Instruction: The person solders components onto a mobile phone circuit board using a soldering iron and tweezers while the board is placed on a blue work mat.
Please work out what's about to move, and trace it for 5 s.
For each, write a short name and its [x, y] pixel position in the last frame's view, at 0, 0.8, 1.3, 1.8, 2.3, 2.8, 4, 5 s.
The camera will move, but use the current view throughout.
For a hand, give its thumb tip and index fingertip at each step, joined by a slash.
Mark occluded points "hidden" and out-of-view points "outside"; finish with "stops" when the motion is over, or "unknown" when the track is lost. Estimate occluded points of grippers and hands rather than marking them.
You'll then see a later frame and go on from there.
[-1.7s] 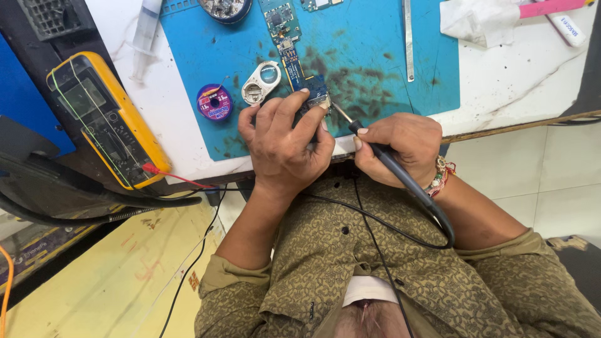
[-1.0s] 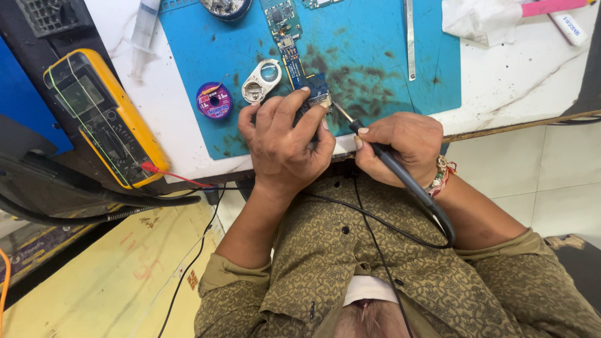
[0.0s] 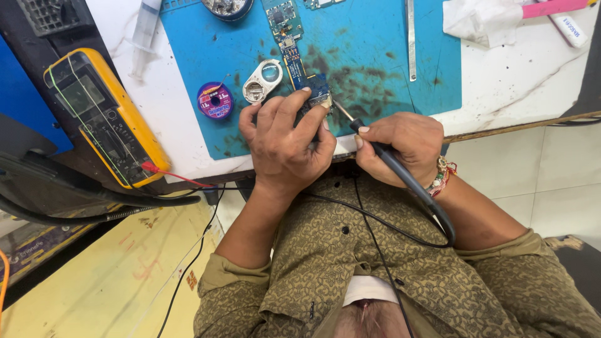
soldering iron: [386, 157] [385, 156] [385, 155] [385, 154] [394, 151] [387, 153] [376, 146] [381, 148]
blue phone circuit board: [303, 80] [303, 79] [303, 80] [303, 80] [306, 81] [317, 93] [328, 92] [325, 93]
left hand: [323, 124]/[323, 106] [324, 125]/[322, 106] [324, 125]/[323, 106] [324, 125]/[323, 106] [334, 119]/[319, 92] [337, 130]/[327, 109] [338, 137]/[328, 110] [337, 139]/[326, 113]
right hand: [359, 138]/[367, 135] [359, 137]/[366, 132] [359, 136]/[366, 131] [360, 135]/[367, 130] [372, 130]/[383, 121] [358, 136]/[359, 114] [358, 131]/[355, 115] [362, 136]/[363, 110]

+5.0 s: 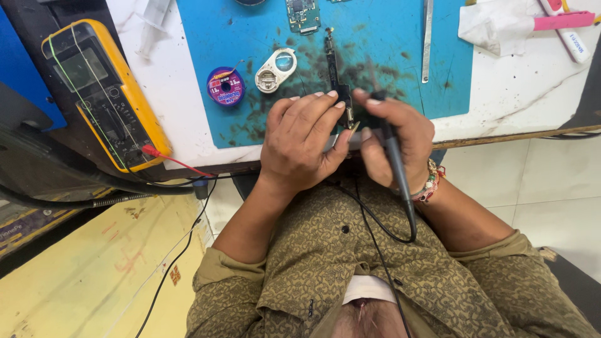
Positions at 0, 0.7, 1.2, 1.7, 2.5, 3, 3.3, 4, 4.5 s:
soldering iron: [390, 141] [429, 137] [430, 135] [393, 131] [400, 124] [392, 138] stops
blue phone circuit board: [338, 83] [344, 108] [355, 100] [337, 100] [338, 94] [341, 97] stops
left hand: [346, 130]/[339, 103] [333, 135]/[347, 83] [347, 128]/[348, 76] [341, 119]/[323, 83] [329, 108]/[327, 82] [335, 103]/[334, 75] stops
right hand: [371, 129]/[376, 102] [398, 140]/[437, 110] [397, 137]/[434, 110] [364, 126]/[387, 98] [388, 115]/[388, 89] [368, 116]/[379, 109] [364, 114]/[376, 109] stops

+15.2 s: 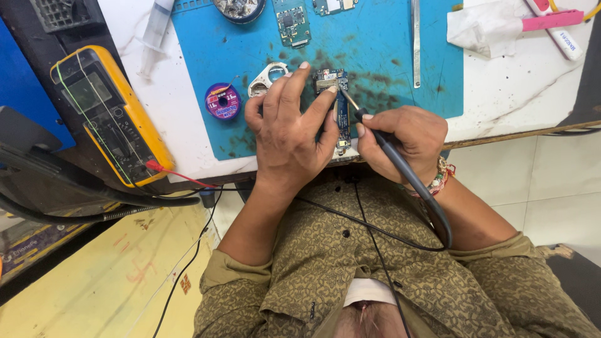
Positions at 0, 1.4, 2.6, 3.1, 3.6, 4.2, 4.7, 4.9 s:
soldering iron: [386, 147] [388, 146] [387, 148] [397, 147] [440, 154] [383, 82] stops
blue phone circuit board: [341, 109] hidden [340, 109] [336, 105] [310, 107] [308, 112] stops
flux syringe: [156, 29] [156, 29] [156, 29] [156, 29] [156, 29] [162, 24] [146, 42] [200, 65]
metal tweezers: [416, 41] [416, 41] [416, 41] [416, 41] [416, 41] [416, 41] [429, 21] [442, 21]
right hand: [362, 124]/[370, 119] [363, 124]/[373, 119] [363, 125]/[372, 121] [375, 115]/[385, 111] [403, 114]/[408, 111] [416, 80]/[420, 63] [428, 49]/[434, 32] [431, 45]/[446, 33]

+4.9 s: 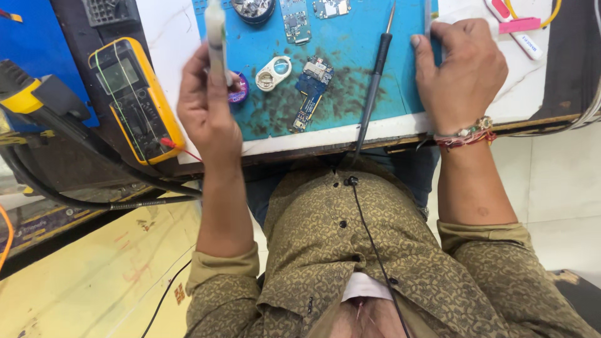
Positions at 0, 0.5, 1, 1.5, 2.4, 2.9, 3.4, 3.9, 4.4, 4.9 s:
blue phone circuit board: [312, 93] [312, 93] [312, 93] [312, 93] [312, 93] [307, 83] stops
flux syringe: [217, 47] [238, 92] [285, 101] [296, 99] [232, 32] [240, 51] stops
metal tweezers: [428, 19] [477, 46] [403, 92] [364, 107] [378, 93] [354, 98] [354, 98] [356, 95] [349, 91] [348, 95]
left hand: [216, 71]/[210, 50] [258, 105]/[246, 88] [294, 105]/[278, 88] [300, 105]/[287, 90] [233, 57]/[215, 32] [319, 106]/[307, 84] [320, 102]/[312, 83] [318, 102]/[308, 80] stops
right hand: [420, 45]/[433, 35] [476, 46]/[484, 42] [393, 98]/[399, 80] [352, 110]/[352, 96] [371, 92]/[370, 78] [356, 101]/[350, 92] [358, 103]/[351, 94] stops

